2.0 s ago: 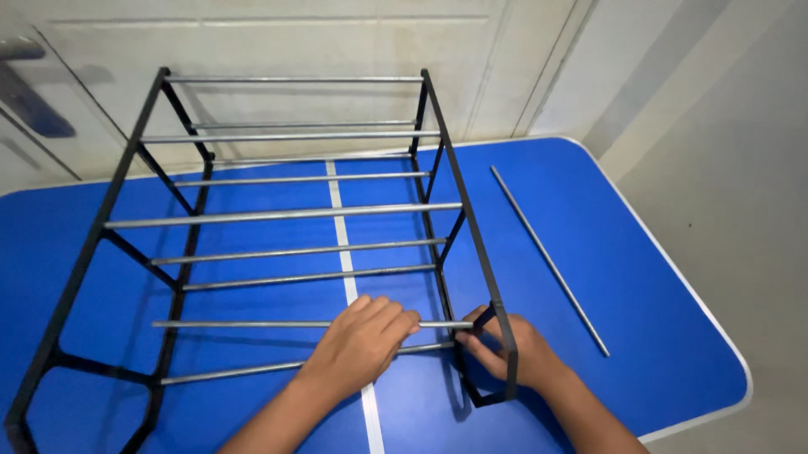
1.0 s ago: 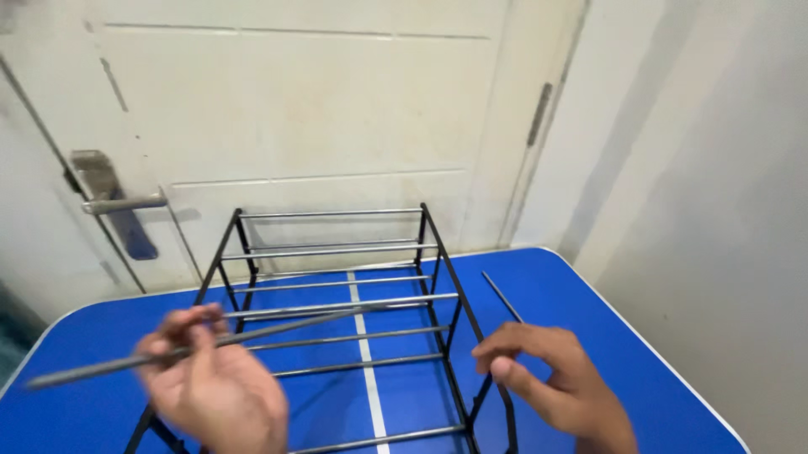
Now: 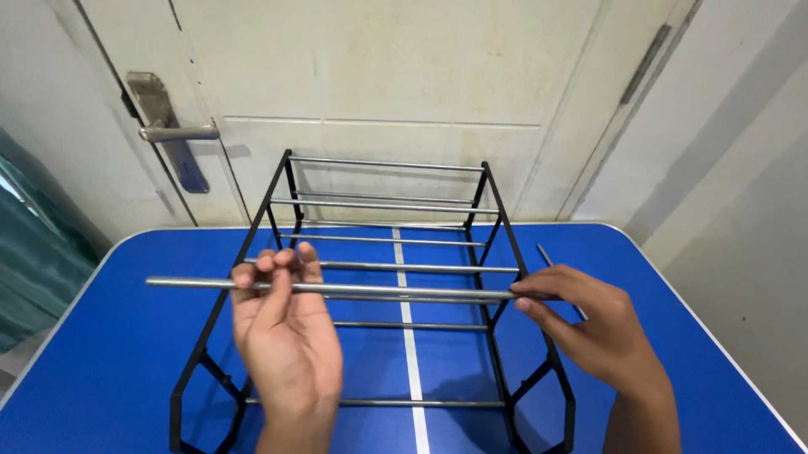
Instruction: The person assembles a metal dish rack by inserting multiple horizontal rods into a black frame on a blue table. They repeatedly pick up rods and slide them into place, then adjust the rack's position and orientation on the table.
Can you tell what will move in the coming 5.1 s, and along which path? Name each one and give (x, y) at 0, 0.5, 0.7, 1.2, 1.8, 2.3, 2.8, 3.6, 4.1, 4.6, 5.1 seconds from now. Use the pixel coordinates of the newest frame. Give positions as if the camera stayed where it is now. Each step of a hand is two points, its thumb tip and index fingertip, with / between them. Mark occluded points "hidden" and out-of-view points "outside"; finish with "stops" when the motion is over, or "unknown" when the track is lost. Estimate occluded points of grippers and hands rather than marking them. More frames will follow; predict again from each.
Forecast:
silver metal rod: (343, 290) (363, 270) (377, 263) (411, 275) (405, 336) (473, 284) (633, 260) (614, 326) (597, 330) (585, 331) (585, 331)
left hand: (278, 268)/(252, 276) (409, 265)/(401, 260) (409, 256)/(400, 246) (395, 239)/(401, 227) (460, 299)/(473, 316) (472, 297)/(479, 290) (520, 346)/(519, 335) (589, 413)/(566, 324) (489, 345)/(483, 288) (171, 334)/(176, 326) (251, 380)/(253, 367)
right hand: (517, 302)/(519, 284) (527, 283)/(529, 267) (524, 293)/(519, 280) (486, 379)/(463, 370) (485, 322)/(489, 307) (553, 309)/(558, 292) (655, 293)/(663, 288) (622, 334)/(624, 330) (607, 335)/(609, 329) (669, 323)/(664, 323) (308, 416)/(303, 399)

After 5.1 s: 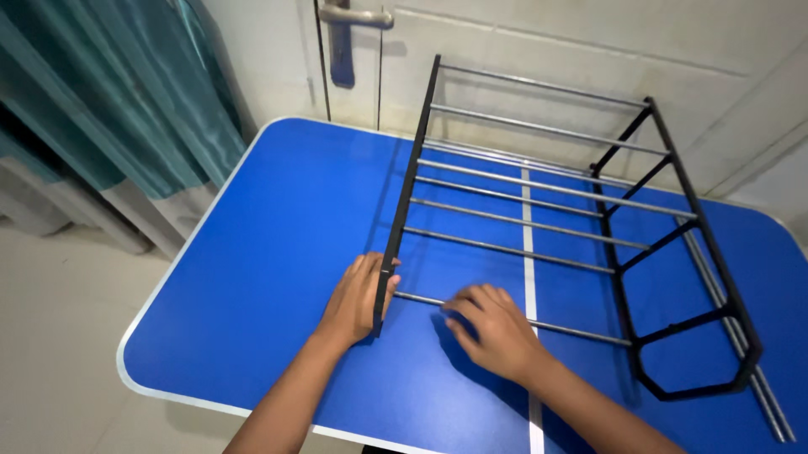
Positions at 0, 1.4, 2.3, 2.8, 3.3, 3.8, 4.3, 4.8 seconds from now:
silver metal rod: (508, 317) (511, 325) (511, 329) (514, 321) (514, 321) (498, 325) (490, 316) (541, 288)
left hand: (395, 277)/(393, 266) (401, 292)/(394, 282) (389, 283)/(392, 280) (287, 238)/(309, 232) (575, 351)/(577, 333) (561, 337)/(565, 332) (548, 324)/(560, 317) (608, 286)/(622, 268)
right hand: (449, 323)/(447, 307) (396, 302)/(407, 304) (411, 313)/(406, 294) (704, 337)/(708, 330) (683, 362)/(681, 351) (657, 349)/(658, 339) (658, 347)/(660, 338) (721, 343)/(733, 329)

